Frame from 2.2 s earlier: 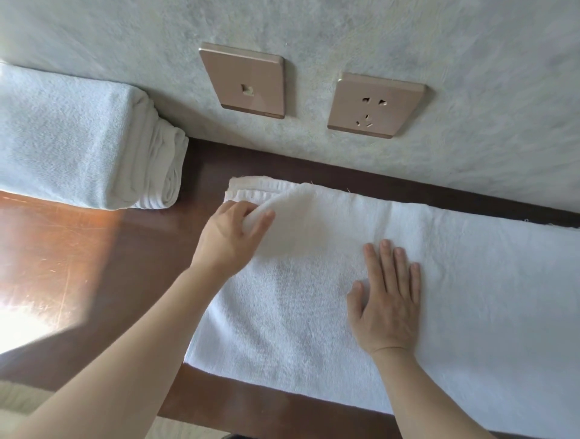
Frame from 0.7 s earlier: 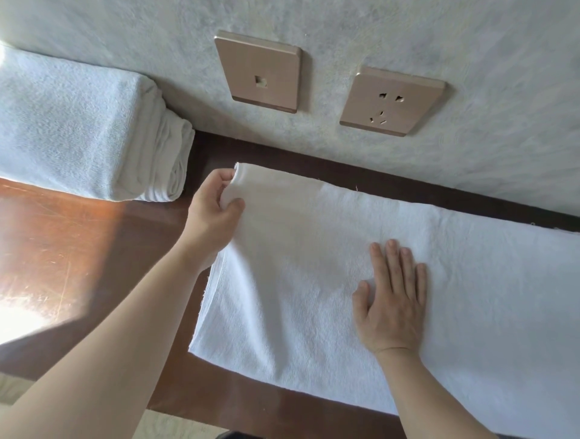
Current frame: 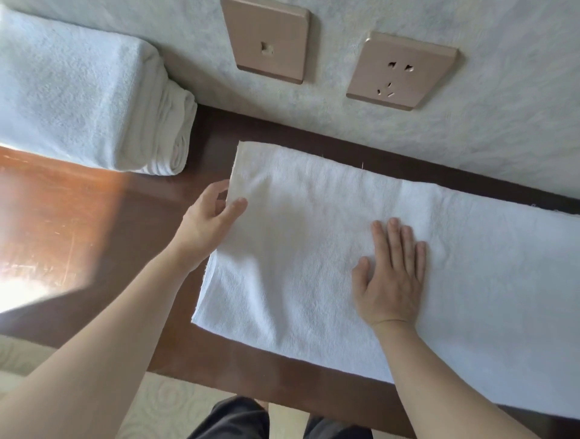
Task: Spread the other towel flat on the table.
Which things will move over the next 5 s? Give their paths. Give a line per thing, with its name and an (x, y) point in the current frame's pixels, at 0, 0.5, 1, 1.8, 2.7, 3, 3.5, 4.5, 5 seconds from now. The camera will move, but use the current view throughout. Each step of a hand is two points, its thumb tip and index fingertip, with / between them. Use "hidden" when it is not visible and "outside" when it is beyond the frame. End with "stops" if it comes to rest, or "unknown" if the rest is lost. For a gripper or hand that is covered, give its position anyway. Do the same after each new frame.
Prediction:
white hand towel: (417, 281) (412, 288) (417, 285) (420, 280) (427, 292) (422, 289) (417, 283) (452, 295) (469, 308)
left hand: (245, 197)/(235, 179) (235, 270)/(218, 237) (332, 265)/(328, 228) (343, 214)/(337, 180) (368, 300)/(359, 258) (409, 273)/(392, 234) (451, 271)/(455, 233) outside (570, 265)/(524, 233)
right hand: (367, 258)/(384, 222) (368, 258)/(384, 222) (368, 258)/(384, 222) (367, 257)/(382, 221) (400, 264)/(407, 229) (424, 282)/(428, 245) (522, 266)/(547, 235) outside (524, 325)/(522, 315)

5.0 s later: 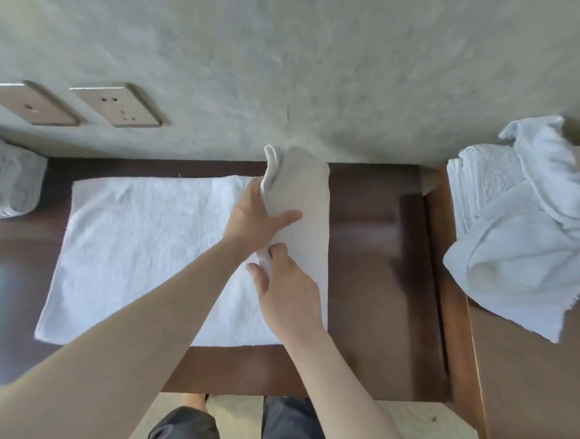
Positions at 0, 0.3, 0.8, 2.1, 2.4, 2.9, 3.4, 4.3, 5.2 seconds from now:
white hand towel: (217, 258) (173, 257) (137, 256) (141, 253) (139, 252) (131, 249) (123, 253) (126, 255) (133, 255)
left hand: (302, 209)/(273, 194) (157, 200)/(149, 204) (82, 204)/(82, 201) (65, 218)/(78, 190) (71, 216)/(76, 189) (63, 219)/(76, 192) (50, 222)/(70, 238) (64, 258)/(44, 275) (126, 260)/(124, 228)
right hand: (252, 260)/(267, 255) (113, 291)/(138, 273) (39, 285)/(64, 268) (86, 186)/(108, 188) (94, 185)/(105, 189) (66, 188)/(82, 193) (67, 191)/(64, 193) (127, 249)/(147, 218) (161, 266)/(167, 235)

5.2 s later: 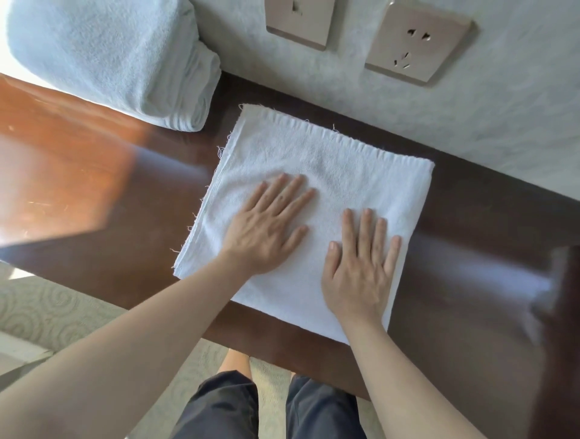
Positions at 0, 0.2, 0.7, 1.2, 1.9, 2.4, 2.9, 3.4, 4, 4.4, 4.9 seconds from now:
white hand towel: (310, 222) (311, 220) (317, 219) (308, 219) (331, 233) (334, 231) (335, 228) (331, 223) stops
left hand: (303, 226)/(306, 188) (297, 204)/(293, 166) (328, 156)/(320, 119) (296, 256)/(283, 219) (319, 235)/(305, 200) (322, 238)/(327, 194) (319, 235)/(316, 183) (315, 234)/(315, 186) (314, 229)/(324, 188) (301, 151)/(307, 121) (289, 242)/(292, 203)
right hand: (338, 244)/(356, 213) (340, 244)/(358, 213) (335, 244)/(357, 213) (341, 245)/(356, 214) (364, 246)/(363, 233) (356, 218)/(362, 188) (331, 185)/(342, 149) (336, 214)/(344, 182) (330, 246)/(352, 214) stops

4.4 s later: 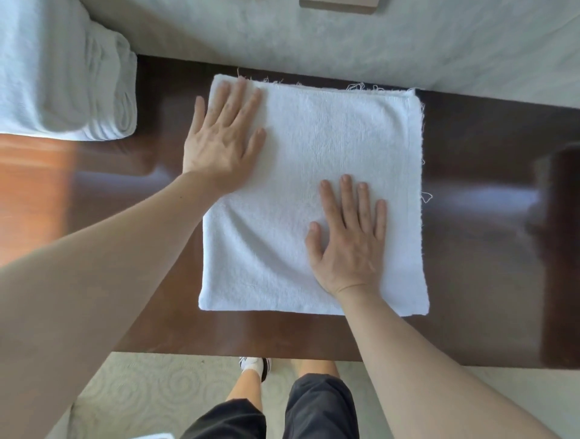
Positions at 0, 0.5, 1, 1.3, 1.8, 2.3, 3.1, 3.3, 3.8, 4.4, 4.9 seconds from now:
white hand towel: (314, 195) (312, 201) (315, 218) (319, 211) (350, 178) (324, 106) (326, 105) (318, 101) (320, 144) outside outside
left hand: (256, 128)/(252, 91) (270, 232)/(262, 189) (291, 319)/(292, 279) (277, 327)/(283, 285) (291, 245)/(272, 211) (291, 71)/(255, 61) (273, 102)/(256, 64) (252, 95)/(219, 46) (215, 93)/(224, 143) outside outside
right hand: (318, 223)/(331, 183) (318, 223)/(332, 182) (314, 278)/(316, 237) (342, 303)/(333, 255) (359, 216)/(407, 204) (357, 62)/(371, 78) (373, 116)/(382, 77) (386, 108)/(405, 78) (410, 115)/(404, 146) (241, 15)/(267, 81) outside

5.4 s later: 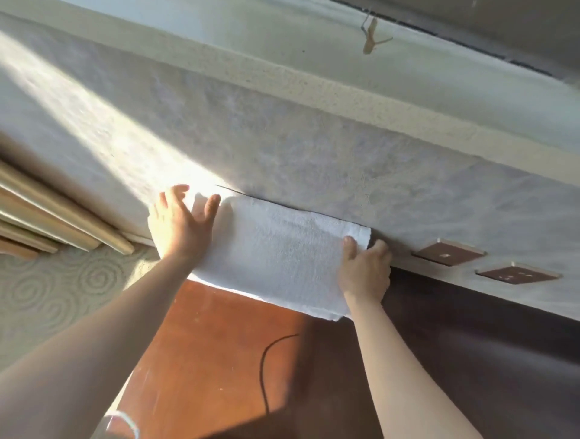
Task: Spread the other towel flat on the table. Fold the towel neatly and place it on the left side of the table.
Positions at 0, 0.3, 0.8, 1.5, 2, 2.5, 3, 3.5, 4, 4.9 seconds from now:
white hand towel: (272, 253) (271, 252) (276, 254) (277, 255) (377, 302) stops
left hand: (215, 196)/(188, 194) (289, 242)/(293, 217) (271, 239)/(266, 204) (262, 241)/(251, 203) (527, 342)/(525, 265) unknown
right hand: (352, 238)/(374, 247) (295, 242)/(298, 219) (303, 250)/(328, 222) (324, 268)/(344, 237) outside unknown

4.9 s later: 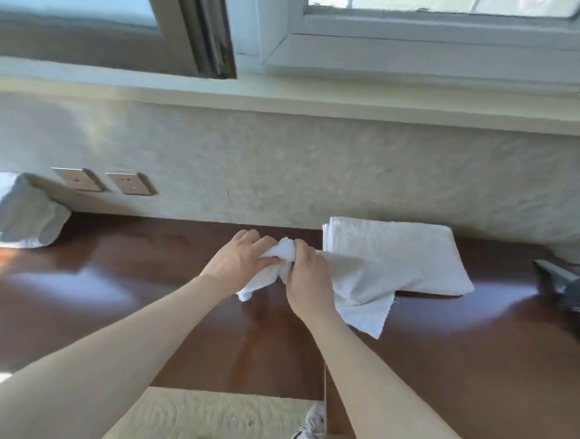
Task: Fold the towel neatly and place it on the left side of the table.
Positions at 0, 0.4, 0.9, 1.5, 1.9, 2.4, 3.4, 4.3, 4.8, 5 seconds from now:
white hand towel: (313, 276) (179, 304) (140, 297) (144, 284) (127, 288) (88, 296) (93, 282) (96, 289) (99, 285) (101, 290)
left hand: (274, 257)/(273, 247) (111, 297)/(116, 282) (76, 279)/(82, 263) (41, 283)/(33, 281) (27, 277)/(25, 279) outside (7, 303)/outside (0, 306)/outside (35, 325)/(16, 286) (32, 322)/(21, 285)
right hand: (293, 263)/(293, 246) (157, 302)/(160, 279) (105, 274)/(122, 275) (78, 269)/(89, 254) (69, 274)/(77, 265) (12, 276)/(30, 272) (42, 256)/(48, 254) (33, 274)/(48, 263) (36, 263)/(50, 243) (51, 288)/(62, 267)

